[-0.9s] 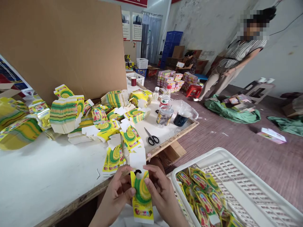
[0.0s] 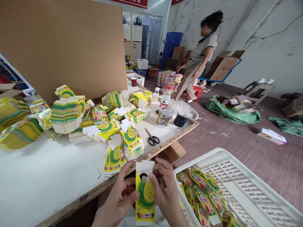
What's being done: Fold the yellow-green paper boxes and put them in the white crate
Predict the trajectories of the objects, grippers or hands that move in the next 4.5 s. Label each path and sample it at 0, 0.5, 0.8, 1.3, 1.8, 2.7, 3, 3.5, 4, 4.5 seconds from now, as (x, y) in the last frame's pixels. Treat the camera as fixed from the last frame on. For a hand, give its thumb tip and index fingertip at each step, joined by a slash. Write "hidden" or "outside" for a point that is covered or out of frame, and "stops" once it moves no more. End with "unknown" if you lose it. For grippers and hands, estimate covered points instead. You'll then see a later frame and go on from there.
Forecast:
yellow-green paper box: (145, 192) (141, 191) (141, 191) (142, 190) (143, 191) (144, 194) (203, 170) (201, 173) (198, 177) (195, 181)
yellow-green paper box: (115, 157) (115, 157) (115, 157) (115, 157) (115, 157) (115, 157) (115, 156) (115, 155) (113, 157) (107, 157)
left hand: (138, 190)/(134, 164) (137, 184)/(137, 168) (137, 184)/(137, 168) (137, 185)/(137, 167) (136, 185)/(136, 169) (138, 179)/(142, 169) (117, 158)/(114, 152) (113, 157)/(107, 153) (109, 159)/(105, 155) (104, 157)/(103, 156)
right hand: (151, 172)/(149, 166) (144, 179)/(140, 165) (146, 181)/(141, 165) (146, 179)/(141, 164) (145, 175)/(143, 166) (153, 174)/(151, 177) (196, 160)/(199, 159) (178, 161)/(176, 162) (172, 164)/(170, 163) (164, 164)/(162, 164)

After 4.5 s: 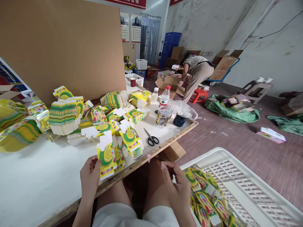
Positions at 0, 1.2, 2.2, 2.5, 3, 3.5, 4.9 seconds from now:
yellow-green paper box: (106, 158) (146, 187) (154, 190) (148, 193) (144, 191) (142, 189) (146, 187)
left hand: (103, 158)/(102, 157) (142, 180)/(146, 181) (154, 193)/(159, 175) (142, 181)/(146, 173) (144, 183)/(147, 175) (143, 182)/(146, 169) (140, 181)/(137, 167)
right hand: (163, 164)/(161, 165) (148, 174)/(146, 168) (151, 172)/(150, 178) (148, 176)/(144, 177) (146, 178)/(145, 181) (147, 179)/(141, 176) (149, 175)/(146, 165)

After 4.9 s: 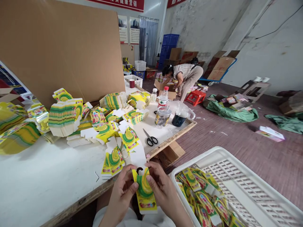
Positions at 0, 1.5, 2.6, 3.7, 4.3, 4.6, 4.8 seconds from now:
yellow-green paper box: (144, 186) (148, 195) (144, 190) (143, 193) (142, 192) (156, 181) (190, 166)
left hand: (138, 181)/(136, 168) (143, 184)/(143, 169) (142, 181)/(142, 167) (140, 180)/(140, 165) (138, 178)/(139, 167) (135, 172)/(136, 166) (121, 162)/(120, 158)
right hand: (148, 175)/(145, 165) (152, 175)/(145, 170) (149, 179)/(144, 167) (146, 173)/(143, 166) (146, 172)/(145, 171) (162, 165)/(159, 166) (186, 162)/(186, 160)

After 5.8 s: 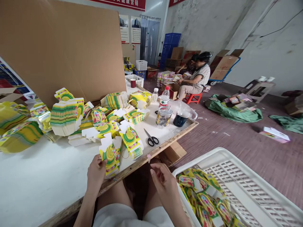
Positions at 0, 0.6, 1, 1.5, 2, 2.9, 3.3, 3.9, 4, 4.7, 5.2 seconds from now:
yellow-green paper box: (109, 158) (137, 176) (142, 190) (144, 179) (145, 197) (143, 188) (144, 190) hidden hidden hidden hidden
yellow-green paper box: hidden (110, 159) (110, 159) (110, 159) (110, 159) (110, 159) (110, 159) (109, 152) (107, 156) (141, 180) (135, 184)
left hand: (105, 158)/(104, 156) (136, 180)/(138, 175) (142, 189)/(149, 180) (140, 176)/(135, 164) (141, 189)/(141, 172) (141, 183)/(142, 167) (144, 182)/(143, 166) (106, 160)/(105, 158) (106, 161)/(105, 160) (138, 187)/(145, 175) (134, 173)/(138, 166)
right hand: (152, 169)/(150, 167) (140, 180)/(136, 170) (143, 180)/(142, 179) (148, 174)/(146, 170) (152, 176)/(147, 185) (147, 178)/(147, 168) (152, 173)/(148, 169) (163, 168)/(161, 167) (155, 172)/(151, 169) (142, 178)/(143, 174) (144, 174)/(143, 171)

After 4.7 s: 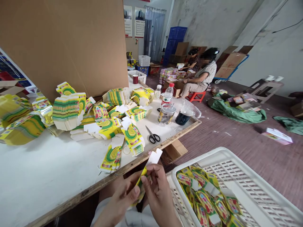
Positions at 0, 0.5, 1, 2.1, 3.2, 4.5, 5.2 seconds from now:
yellow-green paper box: (144, 177) (138, 181) (144, 177) (142, 185) (141, 183) (169, 180) hidden
yellow-green paper box: (112, 155) (112, 155) (112, 155) (112, 155) (112, 155) (112, 155) (123, 165)
left hand: (140, 183)/(147, 172) (136, 170)/(140, 163) (136, 174)/(133, 157) (139, 179)/(139, 166) (139, 175)/(139, 162) (132, 167)/(132, 156) (121, 167)/(121, 164)
right hand: (144, 175)/(145, 170) (146, 171)/(145, 168) (151, 171)/(150, 160) (146, 175)/(144, 164) (146, 173)/(145, 162) (171, 168)/(171, 172) (140, 178)/(137, 165)

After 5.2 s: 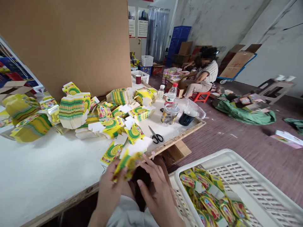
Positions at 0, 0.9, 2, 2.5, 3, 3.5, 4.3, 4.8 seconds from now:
yellow-green paper box: (127, 164) (143, 174) (139, 180) (146, 179) (149, 189) (145, 185) stops
left hand: (124, 166)/(124, 163) (142, 181)/(145, 175) (137, 170)/(144, 170) (140, 179)/(136, 159) (144, 188)/(140, 163) (142, 179)/(141, 164) stops
right hand: (144, 177)/(140, 164) (149, 174)/(147, 167) (145, 174)/(146, 179) (152, 174)/(151, 161) (156, 170)/(154, 170) (150, 176)/(147, 164) stops

